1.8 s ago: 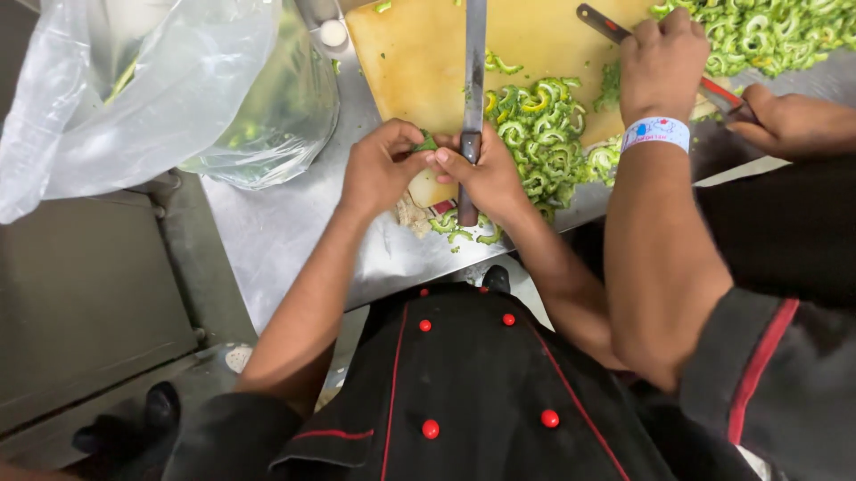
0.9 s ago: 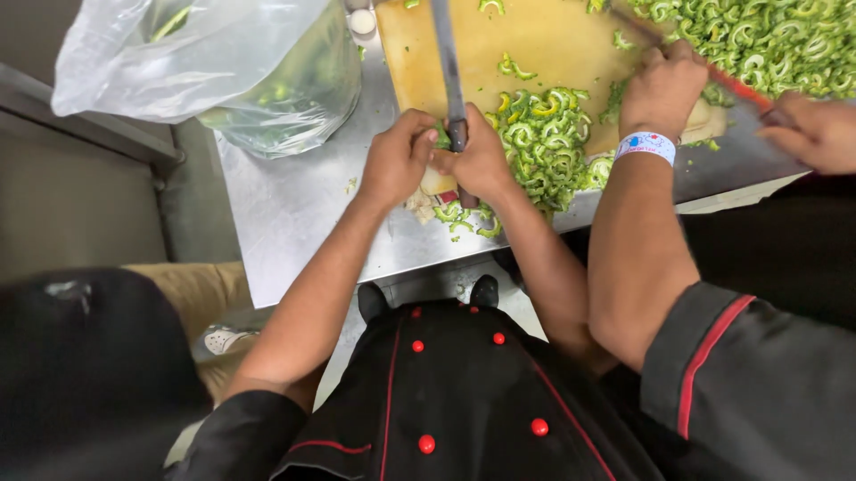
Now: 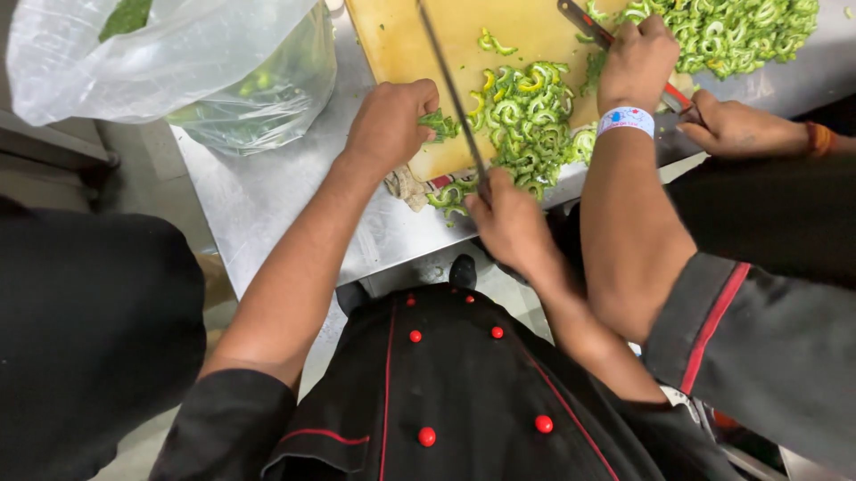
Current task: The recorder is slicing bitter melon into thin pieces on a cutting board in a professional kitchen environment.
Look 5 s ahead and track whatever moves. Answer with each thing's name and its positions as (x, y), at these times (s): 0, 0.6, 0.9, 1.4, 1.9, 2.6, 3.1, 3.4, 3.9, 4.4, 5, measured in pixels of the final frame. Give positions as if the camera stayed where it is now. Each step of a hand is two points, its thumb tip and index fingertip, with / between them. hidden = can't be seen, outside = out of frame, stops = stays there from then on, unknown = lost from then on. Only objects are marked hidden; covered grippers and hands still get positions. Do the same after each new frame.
long knife with brown wooden handle: (459, 107) (450, 134) (439, 136) (444, 141) (469, 135) (468, 146) (469, 143) (469, 152) (466, 143) (474, 152) (464, 146)
green bitter melon piece: (437, 126) (431, 125) (426, 123) (426, 128) (445, 110) (444, 125) (443, 133) (440, 137) (439, 132) (443, 138) (445, 129)
left hand: (433, 132)/(426, 110) (426, 133)/(415, 113) (427, 139)/(413, 122) (423, 132)/(416, 113) (453, 121)/(434, 100) (446, 118)/(438, 104) (445, 122)/(435, 108) (444, 129)/(436, 113) (438, 131)/(435, 118) (445, 132)/(436, 118) (451, 130)/(441, 116)
right hand: (472, 195)/(491, 187) (468, 205)/(482, 195) (456, 212)/(469, 199) (463, 214)/(479, 204) (478, 200)/(497, 189) (477, 210)/(496, 201) (480, 211)/(500, 200) (487, 228)/(507, 217) (488, 227)/(508, 210) (492, 229)/(511, 214) (476, 213)/(496, 198)

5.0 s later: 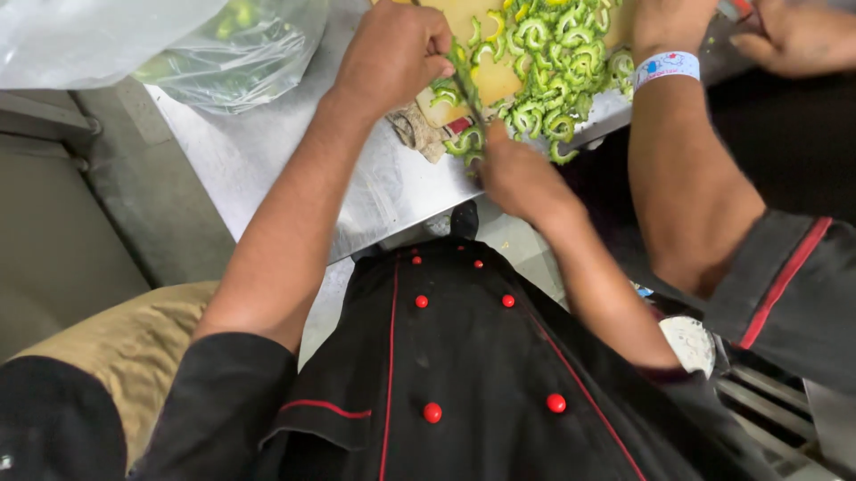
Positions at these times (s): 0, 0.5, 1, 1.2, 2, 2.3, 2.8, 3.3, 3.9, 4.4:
long knife with brown wooden handle: (467, 91) (463, 86) (468, 87) (472, 85) (477, 104) (469, 123) (456, 105) (470, 114) (455, 118) (522, 72)
green bitter melon piece: (445, 69) (451, 65) (428, 76) (412, 49) (379, 70) (379, 70) (379, 70) (379, 70) (379, 70) hidden
green bitter melon piece: hidden hidden hidden (425, 87) (454, 101) (447, 105) (450, 116) (457, 116) hidden hidden
left hand: (452, 71)/(440, 54) (452, 71)/(436, 55) (439, 88)/(426, 68) (418, 62)/(403, 50) (458, 112)/(448, 90) (449, 113)/(444, 97) (456, 116)/(443, 102) (458, 122)/(446, 109) (446, 130)/(438, 112) (426, 104)/(434, 90)
right hand: (481, 167)/(503, 150) (486, 170)/(504, 148) (490, 172)/(510, 153) (496, 178)/(515, 163) (507, 192)/(529, 177) (505, 206)/(520, 190) (495, 188)/(504, 173) (496, 195)/(512, 176) (492, 196)/(506, 174) (528, 170)/(550, 148)

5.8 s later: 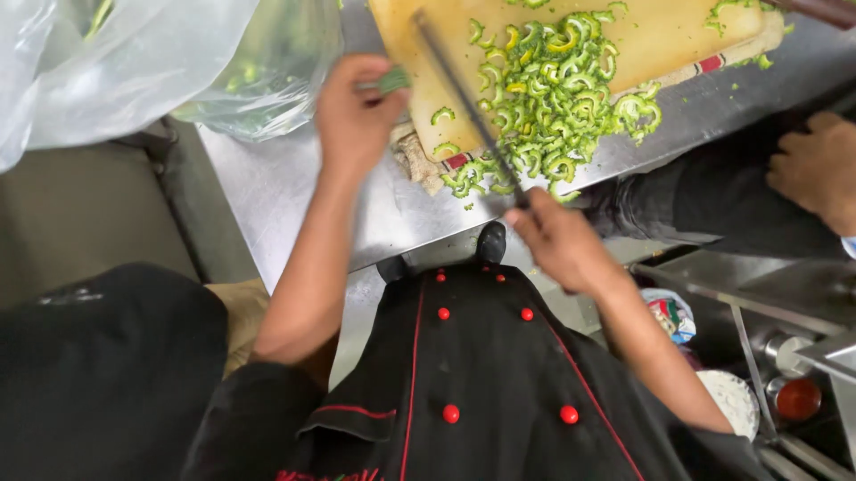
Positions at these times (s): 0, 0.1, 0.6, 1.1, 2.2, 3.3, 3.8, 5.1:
long knife with brown wooden handle: (481, 127) (449, 180) (543, 109) (490, 135) (488, 124) (478, 122) (489, 130) (407, 149)
green bitter melon piece: (389, 81) (369, 96) (454, 101) (434, 112) (474, 108) (472, 113) hidden hidden
pile of bitter melon slices: (551, 96) (551, 96) (556, 114) (544, 113) stops
left hand: (407, 93)/(394, 70) (387, 106)/(367, 83) (463, 114)/(452, 90) (437, 122)/(429, 101) (474, 123)/(467, 108) (473, 123)/(474, 114) (476, 120)/(470, 108) (453, 180)/(456, 180)
right hand: (511, 212)/(533, 208) (493, 231)/(508, 225) (550, 187)/(570, 187) (509, 206)/(531, 200) (516, 197)/(538, 190) (509, 186)/(529, 173) (515, 188)/(537, 173) (449, 215)/(473, 163)

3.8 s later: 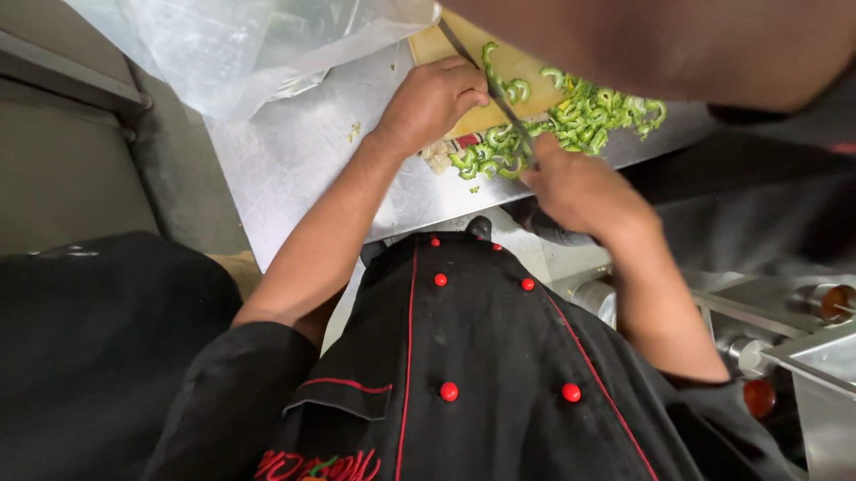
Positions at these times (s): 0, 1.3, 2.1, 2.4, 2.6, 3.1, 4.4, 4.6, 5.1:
long knife with brown wooden handle: (506, 110) (419, 124) (447, 136) (446, 136) (447, 142) (447, 132) (388, 124) stops
pile of bitter melon slices: (578, 118) (578, 118) (671, 115) (665, 152) (632, 125) (547, 53) stops
left hand: (488, 99)/(482, 86) (460, 161)/(462, 161) (445, 169)/(439, 161) (443, 168)/(436, 163) (443, 168)/(436, 163) (450, 161)/(439, 163) (506, 197)/(503, 163) (509, 190)/(514, 168) (507, 185)/(505, 162)
right hand: (523, 174)/(545, 160) (455, 197)/(485, 144) (610, 137)/(636, 116) (619, 162)/(680, 113) (582, 151)/(607, 123) (676, 92)/(705, 62) (564, 136)/(575, 123) (538, 145)/(548, 136) (525, 155)/(530, 138)

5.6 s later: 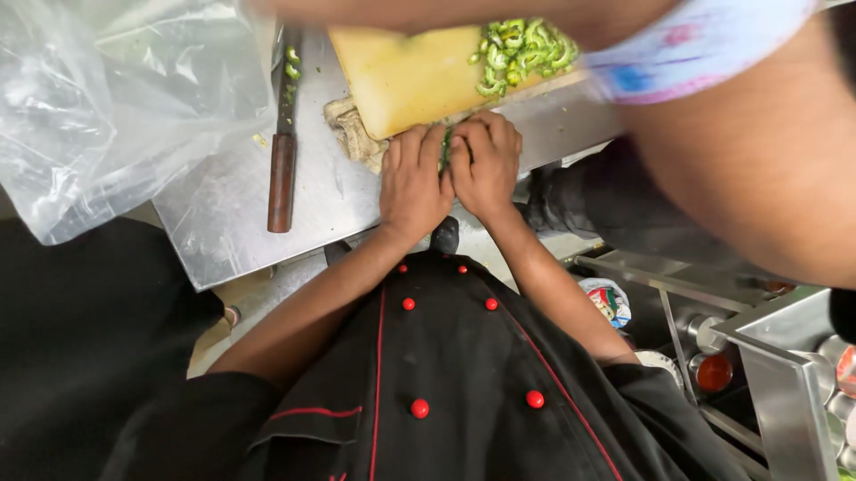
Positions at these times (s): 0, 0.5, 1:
left hand: (450, 170)/(440, 123) (479, 159)/(449, 124) (495, 259)/(486, 246)
right hand: (456, 139)/(458, 133) (506, 194)/(488, 205) outside

